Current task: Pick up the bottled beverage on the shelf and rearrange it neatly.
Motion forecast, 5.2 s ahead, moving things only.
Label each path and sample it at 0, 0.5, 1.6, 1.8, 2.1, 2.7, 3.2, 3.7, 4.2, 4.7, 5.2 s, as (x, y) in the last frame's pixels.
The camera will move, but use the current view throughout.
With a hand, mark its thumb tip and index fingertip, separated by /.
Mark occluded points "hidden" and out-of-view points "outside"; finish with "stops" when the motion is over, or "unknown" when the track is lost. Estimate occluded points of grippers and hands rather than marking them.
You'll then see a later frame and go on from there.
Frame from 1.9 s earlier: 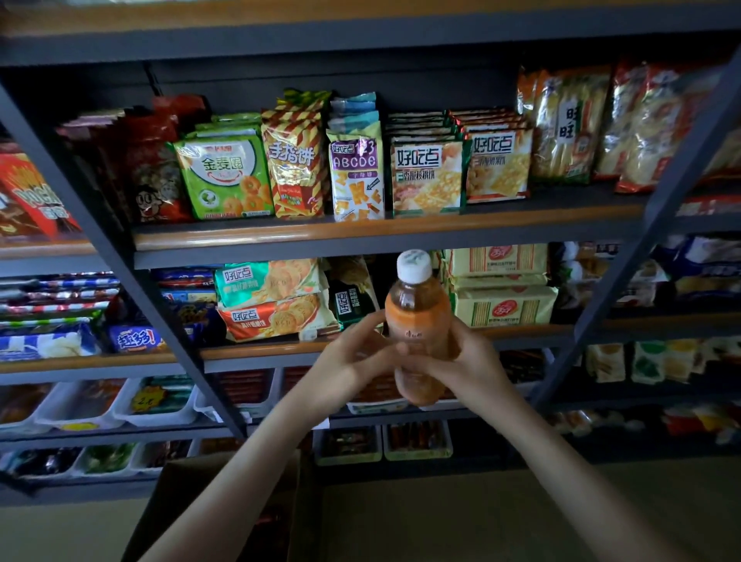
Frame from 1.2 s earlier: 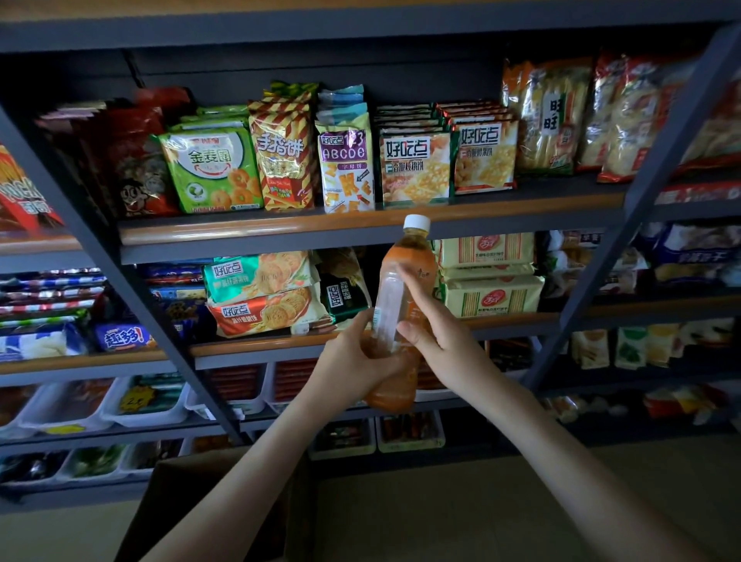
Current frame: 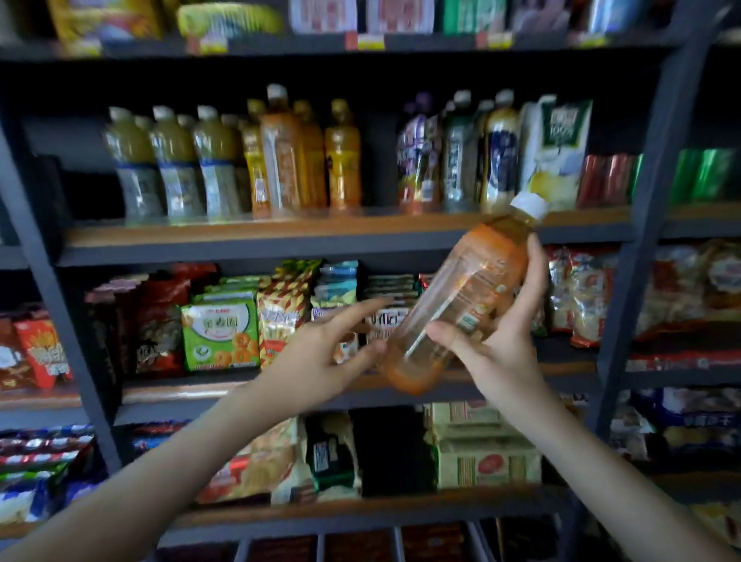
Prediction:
white-capped orange tea bottle: (460, 298) (426, 129) (379, 170) (374, 168) (375, 170) (375, 171) (369, 169) (348, 152) (348, 152) (348, 152) hidden
white-capped orange tea bottle: (282, 156) (282, 156) (282, 156) (282, 156) (282, 156) (282, 156) (282, 163) (306, 157) (373, 162) (376, 167) (374, 170)
left hand: (384, 344)/(394, 296) (309, 202)/(319, 163) (351, 204)/(361, 145) (350, 204)/(359, 144) (349, 204)/(358, 144) (351, 203)/(359, 143) (311, 160)/(293, 120) (328, 181)/(312, 160) (353, 193)/(352, 131) (351, 205)/(344, 135) (346, 213)/(343, 143)
right hand: (428, 327)/(521, 236) (396, 175)/(445, 91) (384, 198)/(381, 125) (373, 199)/(373, 123) (371, 198)/(363, 130) (375, 202)/(371, 140) (387, 190)/(370, 129) (305, 203)/(303, 126) (364, 204)/(372, 122) (378, 202)/(364, 130) (377, 202)/(366, 134)

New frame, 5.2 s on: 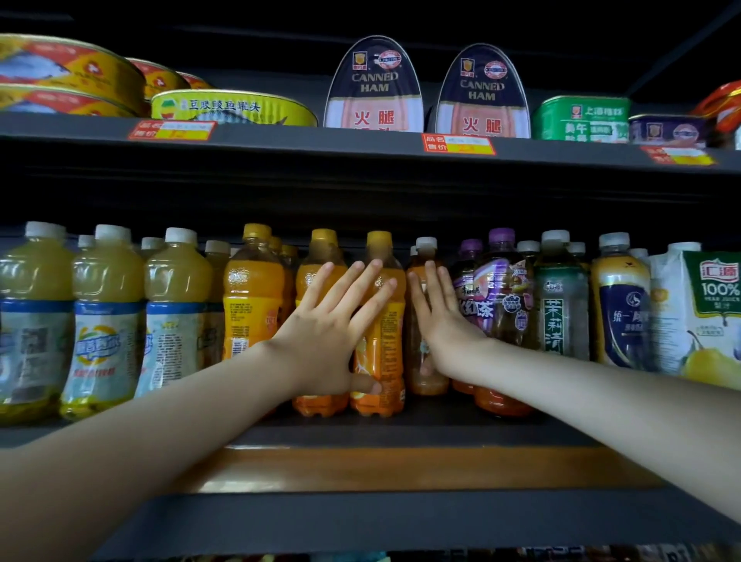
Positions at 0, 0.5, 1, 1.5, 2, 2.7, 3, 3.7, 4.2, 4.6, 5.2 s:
yellow-capped orange juice bottle: (379, 328) (377, 328) (393, 318) (606, 263) hidden hidden hidden hidden hidden hidden hidden
left hand: (380, 389)/(383, 278) (341, 336)/(345, 260) (332, 350)/(332, 293) (517, 431)/(459, 263) unknown
right hand: (424, 363)/(413, 265) (368, 325)/(391, 227) (367, 337)/(426, 241) (494, 350)/(686, 135) unknown

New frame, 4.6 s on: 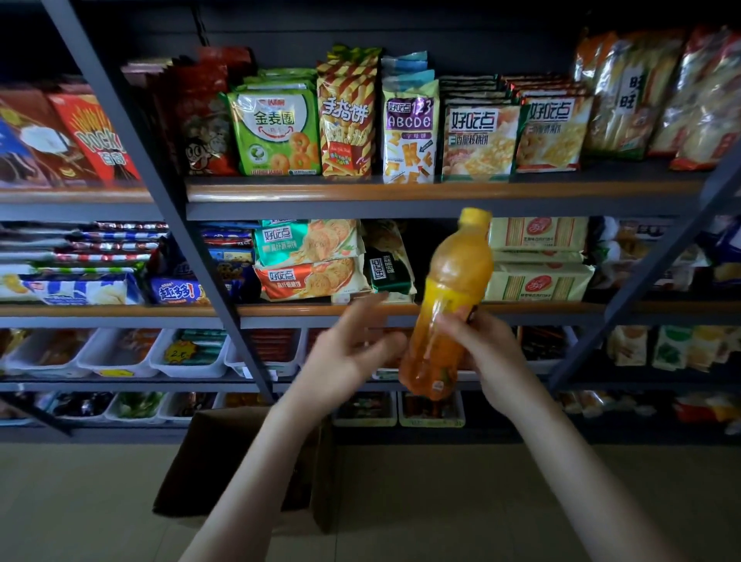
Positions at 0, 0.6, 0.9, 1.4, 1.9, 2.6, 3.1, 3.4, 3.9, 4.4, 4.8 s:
yellow-capped orange juice bottle: (449, 307) (527, 208) outside outside outside outside stops
yellow-capped orange juice bottle: outside outside outside outside outside outside outside outside outside (541, 20) (450, 291)
left hand: (406, 337)/(399, 295) (472, 282)/(468, 196) (501, 66)/outside outside outside outside outside outside outside (531, 94)/(488, 22) (474, 308)/(451, 287)
right hand: (427, 321)/(431, 313) (502, 228)/(495, 208) outside outside outside outside outside outside outside (502, 52)/outside (490, 264)/(506, 213)

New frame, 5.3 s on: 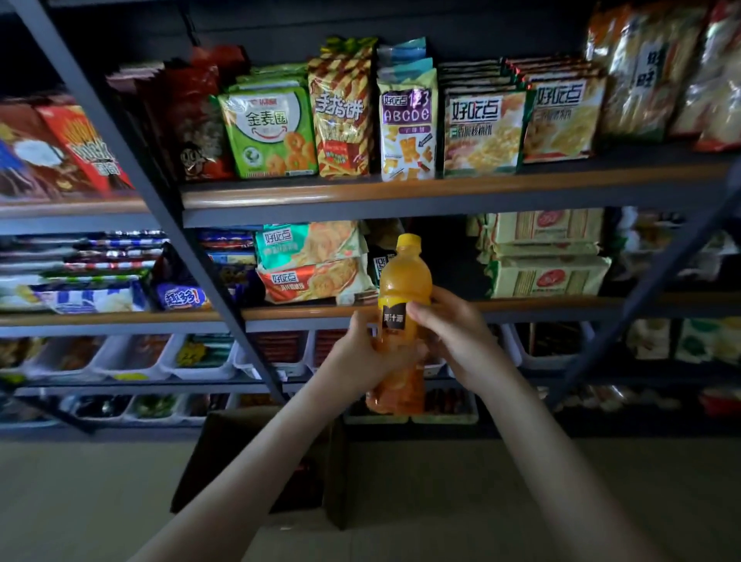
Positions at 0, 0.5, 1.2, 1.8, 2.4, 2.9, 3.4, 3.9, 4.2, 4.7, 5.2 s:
yellow-capped orange juice bottle: (401, 327) (387, 333) (393, 348) (427, 318) (414, 301) (409, 238) outside outside outside outside outside
left hand: (429, 343)/(393, 317) (381, 330)/(406, 330) (370, 324)/(386, 351) (421, 375)/(395, 322) (398, 352)/(386, 291) (401, 307)/(390, 209) outside outside outside outside outside
right hand: (402, 303)/(400, 292) (415, 324)/(433, 273) (397, 352)/(394, 302) (430, 335)/(431, 302) (406, 337)/(427, 275) (388, 264)/(396, 228) outside outside outside outside outside

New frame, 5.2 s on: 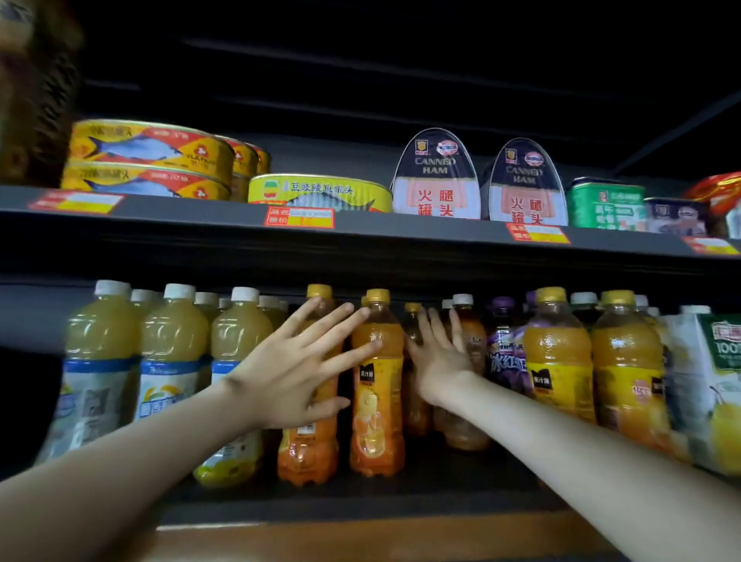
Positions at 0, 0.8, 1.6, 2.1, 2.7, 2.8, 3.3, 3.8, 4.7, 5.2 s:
yellow-capped orange juice bottle: (415, 371) (420, 369) (479, 361) outside hidden hidden hidden hidden hidden hidden
left hand: (349, 396)/(373, 335) (349, 392)/(370, 335) (412, 404)/(388, 346) outside/(585, 445) unknown
right hand: (419, 371)/(398, 316) (415, 365)/(403, 307) (460, 372)/(462, 301) outside unknown

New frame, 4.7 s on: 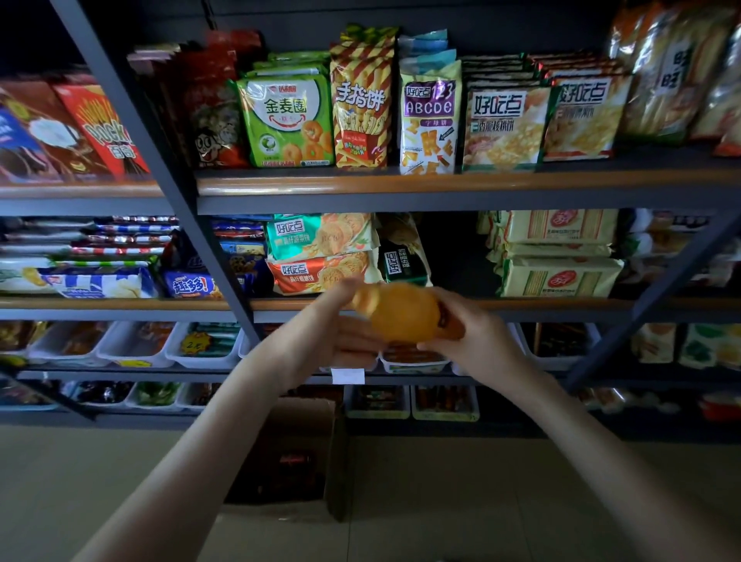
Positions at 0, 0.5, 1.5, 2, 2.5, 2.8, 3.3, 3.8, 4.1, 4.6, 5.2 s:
yellow-capped orange juice bottle: (408, 313) (446, 281) outside outside outside outside outside outside outside stops
left hand: (373, 280)/(384, 294) (436, 353)/(414, 296) (551, 100)/outside outside outside outside outside outside outside outside outside
right hand: (416, 341)/(414, 289) (437, 300)/(432, 277) (578, 37)/outside outside outside outside outside outside outside outside outside

